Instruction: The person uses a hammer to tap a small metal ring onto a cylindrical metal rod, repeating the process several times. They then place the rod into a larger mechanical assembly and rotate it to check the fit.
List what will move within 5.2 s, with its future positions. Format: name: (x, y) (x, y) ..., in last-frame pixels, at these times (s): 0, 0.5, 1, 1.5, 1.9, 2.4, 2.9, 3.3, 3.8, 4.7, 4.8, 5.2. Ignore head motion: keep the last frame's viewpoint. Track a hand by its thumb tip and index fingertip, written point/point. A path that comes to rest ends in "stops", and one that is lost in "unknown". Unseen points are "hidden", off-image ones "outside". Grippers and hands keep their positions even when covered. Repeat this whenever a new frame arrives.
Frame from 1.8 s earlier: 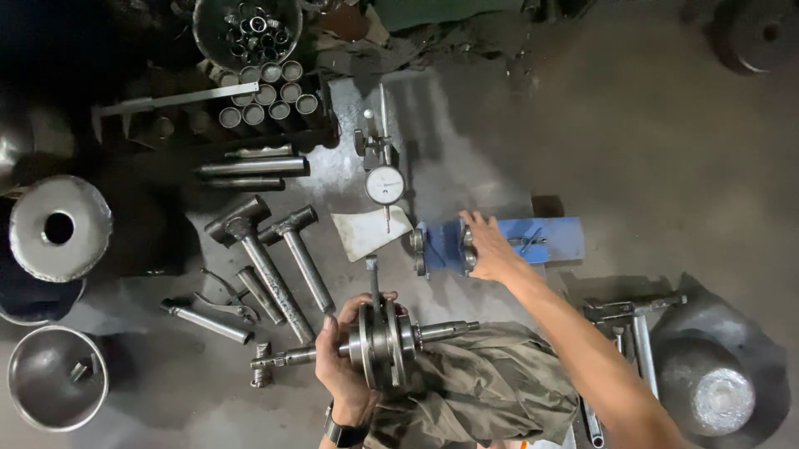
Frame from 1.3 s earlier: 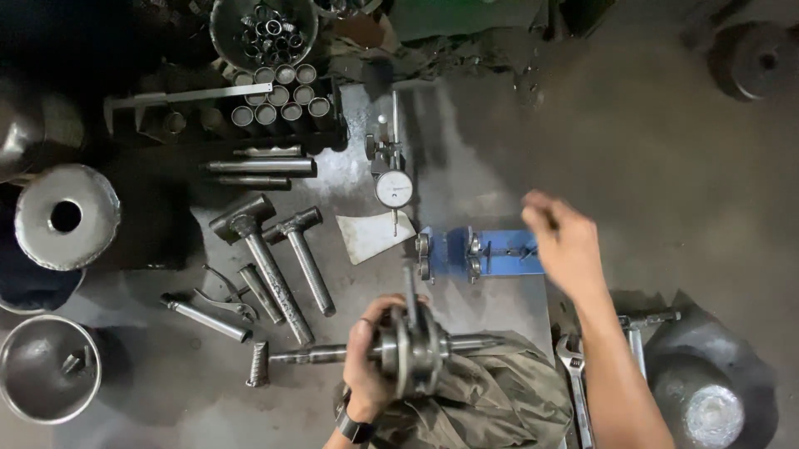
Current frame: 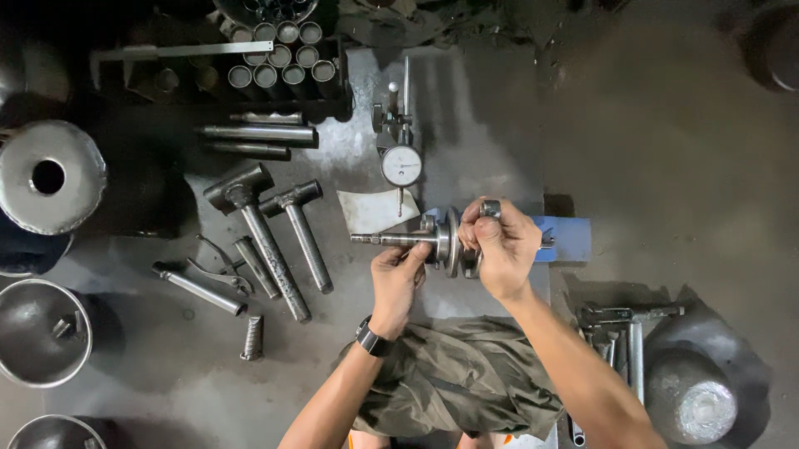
steel crankshaft with connecting rod: (452, 241) (453, 242) (449, 243) (451, 242) (453, 242) (453, 241) (478, 257) (488, 261) (487, 261) (487, 261) (485, 260) (476, 258)
left hand: (424, 246)/(428, 252) (422, 246)/(416, 221) (417, 243)/(421, 219) (416, 242)/(421, 221) (416, 242)/(421, 219) (414, 242)/(418, 219) (451, 270)/(431, 227) (458, 277)/(435, 233) (459, 276)/(436, 231) (457, 277)/(435, 231) (456, 276)/(434, 231) (449, 274)/(429, 230)
right hand: (485, 222)/(472, 221) (557, 219)/(547, 220) (459, 255)/(462, 216) (464, 256)/(464, 218) (466, 250)/(465, 217) (465, 252)/(464, 211) (543, 248)/(526, 273) (536, 274)/(534, 265) (542, 264)/(537, 268) (542, 275)/(542, 260) (537, 279)/(538, 251) (538, 268)/(534, 258)

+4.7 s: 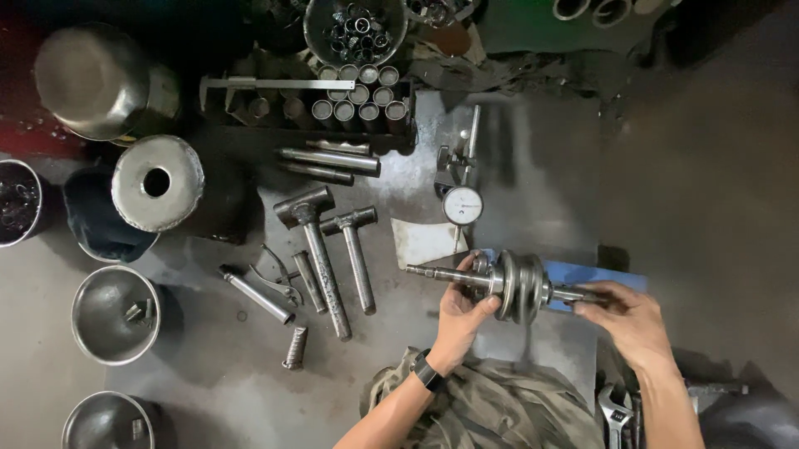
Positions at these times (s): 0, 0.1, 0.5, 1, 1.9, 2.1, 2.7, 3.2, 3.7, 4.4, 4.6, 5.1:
steel crankshaft with connecting rod: (521, 287) (520, 286) (516, 283) (513, 278) (508, 266) (511, 269) (526, 273) (527, 274) (525, 269) (520, 285) stops
left hand: (497, 300)/(477, 254) (496, 299)/(476, 253) (490, 297)/(470, 252) (478, 290)/(463, 249) (444, 284)/(438, 261) (444, 284)/(439, 261) (451, 274)/(455, 251) (453, 274)/(460, 254) (446, 267)/(459, 253) (424, 288)/(422, 252) (377, 248)/(378, 214) (442, 223)/(427, 165)
right hand: (580, 307)/(580, 291) (576, 310)/(578, 282) (576, 299)/(572, 289) (570, 297)/(570, 278) (553, 279)/(547, 252) (550, 278)/(541, 263) (534, 285)/(543, 265) (554, 268)/(580, 292) (579, 287)/(594, 264) (575, 323)/(592, 323) (534, 383)/(541, 370) (454, 404)/(457, 381)

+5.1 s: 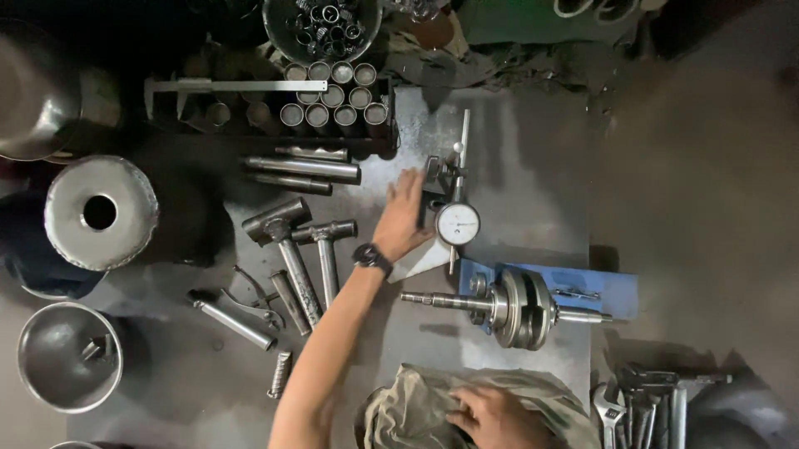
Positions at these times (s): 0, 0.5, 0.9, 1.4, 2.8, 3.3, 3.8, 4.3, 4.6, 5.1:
steel crankshaft with connecting rod: (522, 308) (522, 308) (522, 308) (522, 308) (517, 301) (523, 301) (525, 301) (498, 286) (495, 284) (520, 298)
dial indicator on magnetic stand: (454, 210) (458, 220) (430, 230) (423, 232) (412, 218) (420, 212) (425, 213) (372, 206) (385, 199) (417, 214)
left hand: (432, 231)/(415, 171) (432, 211)/(426, 163) (413, 213)/(410, 166) (410, 216)/(401, 168) (425, 193)/(428, 208) (431, 193)/(433, 210) (389, 193)/(425, 200) (358, 204)/(371, 201) (375, 181)/(366, 166) (401, 198)/(397, 156)
right hand: (451, 418)/(453, 393) (451, 425)/(452, 399) (454, 426)/(453, 396) (457, 420)/(454, 391) (563, 314)/(560, 296) (568, 316)/(565, 297) (570, 320)/(567, 295) (582, 285)/(556, 277) (580, 279)/(555, 299) (590, 297)/(575, 307)

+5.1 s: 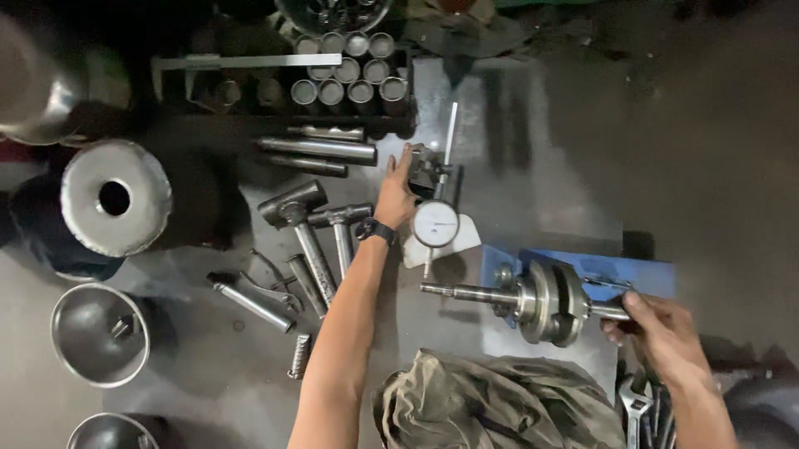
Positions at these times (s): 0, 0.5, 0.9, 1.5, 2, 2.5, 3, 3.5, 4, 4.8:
steel crankshaft with connecting rod: (551, 302) (563, 314) (567, 316) (567, 315) (567, 314) (564, 311) (564, 309) (562, 307) (550, 296) (552, 300)
left hand: (418, 188)/(413, 144) (429, 198)/(424, 154) (430, 202)/(425, 157) (426, 202)/(423, 157) (426, 202)/(423, 156) (429, 201)/(421, 155) (423, 201)/(417, 155) (426, 207)/(411, 154) (513, 328)/(490, 266) (524, 323)/(495, 263)
right hand: (628, 296)/(611, 305) (634, 309)/(621, 327) (629, 317)/(621, 322) (628, 335)/(629, 314) (651, 309)/(623, 312) (626, 328)/(622, 308) (644, 306)/(622, 309) (629, 320)/(622, 298) (625, 300)/(610, 302) (629, 307)/(616, 285)

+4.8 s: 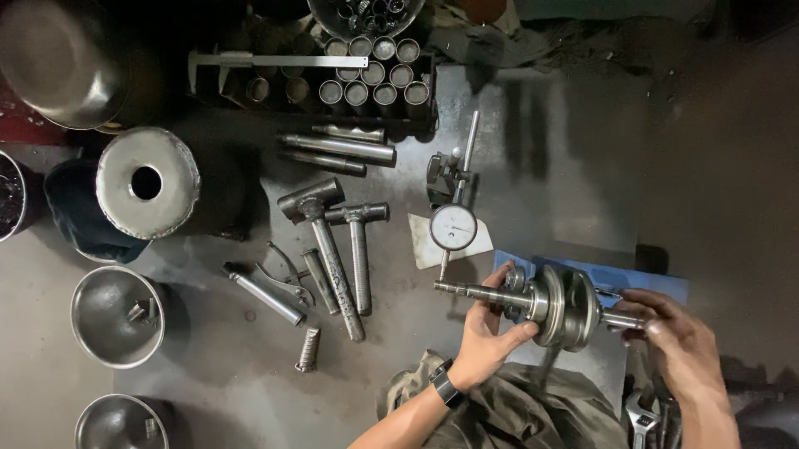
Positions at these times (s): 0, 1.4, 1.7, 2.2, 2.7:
right hand: (645, 322)/(633, 298) (631, 332)/(628, 316) (628, 331)/(629, 311) (634, 319)/(624, 310) (627, 325)/(621, 314)

